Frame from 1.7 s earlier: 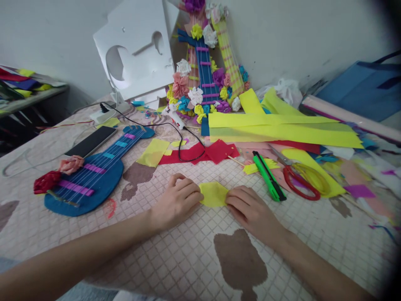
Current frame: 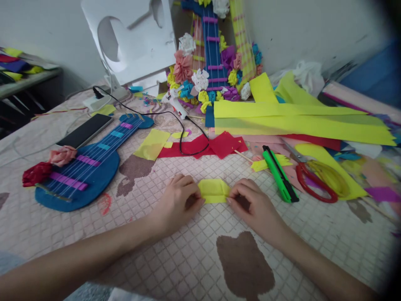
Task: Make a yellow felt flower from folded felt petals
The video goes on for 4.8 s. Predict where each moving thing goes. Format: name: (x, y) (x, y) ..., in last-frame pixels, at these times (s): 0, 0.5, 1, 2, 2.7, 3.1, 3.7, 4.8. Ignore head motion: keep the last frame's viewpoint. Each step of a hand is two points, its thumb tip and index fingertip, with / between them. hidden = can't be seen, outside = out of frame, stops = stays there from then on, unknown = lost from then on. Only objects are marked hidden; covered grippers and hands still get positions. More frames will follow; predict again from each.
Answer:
left hand: (200, 199)/(198, 202) (200, 198)/(197, 201) (200, 198)/(198, 202) (199, 198)/(197, 201) (210, 199)/(204, 198) (193, 197)/(198, 194) (218, 181)/(219, 174) (204, 202)/(205, 191)
right hand: (232, 198)/(233, 203) (232, 198)/(233, 203) (230, 198)/(233, 203) (230, 197)/(233, 203) (222, 198)/(226, 199) (234, 198)/(230, 199) (245, 189)/(244, 184) (233, 202)/(228, 204)

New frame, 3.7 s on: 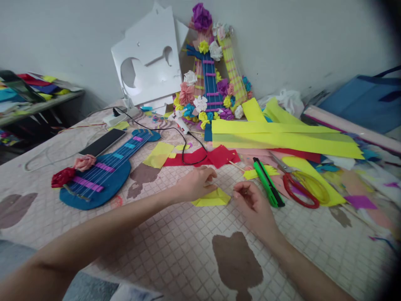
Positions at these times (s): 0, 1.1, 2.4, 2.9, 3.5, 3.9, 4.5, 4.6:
left hand: (214, 187)/(215, 180) (202, 203)/(203, 194) (201, 199)/(203, 201) (201, 199)/(202, 200) (202, 197)/(201, 199) (201, 197)/(200, 199) (207, 199)/(205, 198) (205, 199)/(204, 198)
right hand: (237, 193)/(236, 189) (227, 204)/(222, 206) (233, 207)/(230, 209) (231, 206)/(230, 208) (230, 204)/(230, 207) (231, 205)/(230, 206) stops

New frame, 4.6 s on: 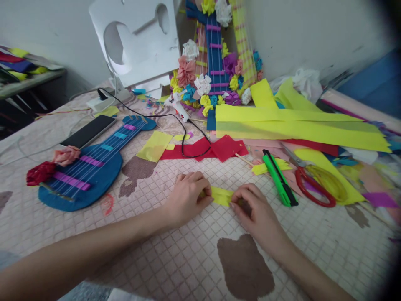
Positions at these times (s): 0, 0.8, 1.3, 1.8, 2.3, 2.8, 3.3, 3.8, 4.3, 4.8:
left hand: (208, 197)/(207, 196) (205, 195)/(214, 197) (211, 197)/(212, 199) (207, 190)/(208, 193) (204, 190)/(206, 186) (202, 188)/(206, 185) (210, 190)/(212, 182) (219, 194)/(219, 196) (218, 193)/(215, 196) (219, 197)/(220, 200)
right hand: (235, 203)/(234, 205) (234, 208)/(229, 201) (237, 206)/(229, 202) (237, 195)/(235, 200) (236, 192)/(236, 194) (236, 192)/(236, 195) (238, 193)/(238, 195) (227, 199)/(225, 195) (244, 191)/(234, 190) (228, 199)/(230, 204)

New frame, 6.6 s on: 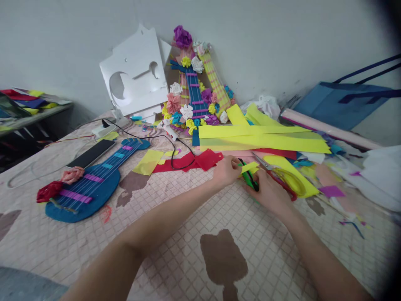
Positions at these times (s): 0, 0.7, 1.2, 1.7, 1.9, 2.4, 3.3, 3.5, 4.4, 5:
folded yellow felt piece: (249, 167) (245, 172) (238, 173) stops
yellow felt rectangle: (148, 161) (148, 161) (148, 161) (146, 162) (171, 177) (194, 194) (200, 198) stops
green utility knife: (248, 176) (247, 175) (241, 179) stops
left hand: (240, 169)/(239, 164) (236, 172)/(237, 167) (162, 177)/(168, 171) (145, 171)/(148, 172) (175, 193)/(178, 196) (163, 167)/(164, 162) (191, 214)/(195, 216) (192, 212)/(195, 214) (193, 215)/(192, 217) (195, 211)/(197, 208)
right hand: (248, 185)/(254, 182) (248, 183)/(252, 175) (230, 187)/(229, 184) (222, 194)/(218, 190) (212, 202)/(205, 193) (209, 208)/(202, 209) (215, 210)/(209, 213) (216, 213)/(208, 213) (214, 214)/(213, 218) (210, 209)/(210, 211)

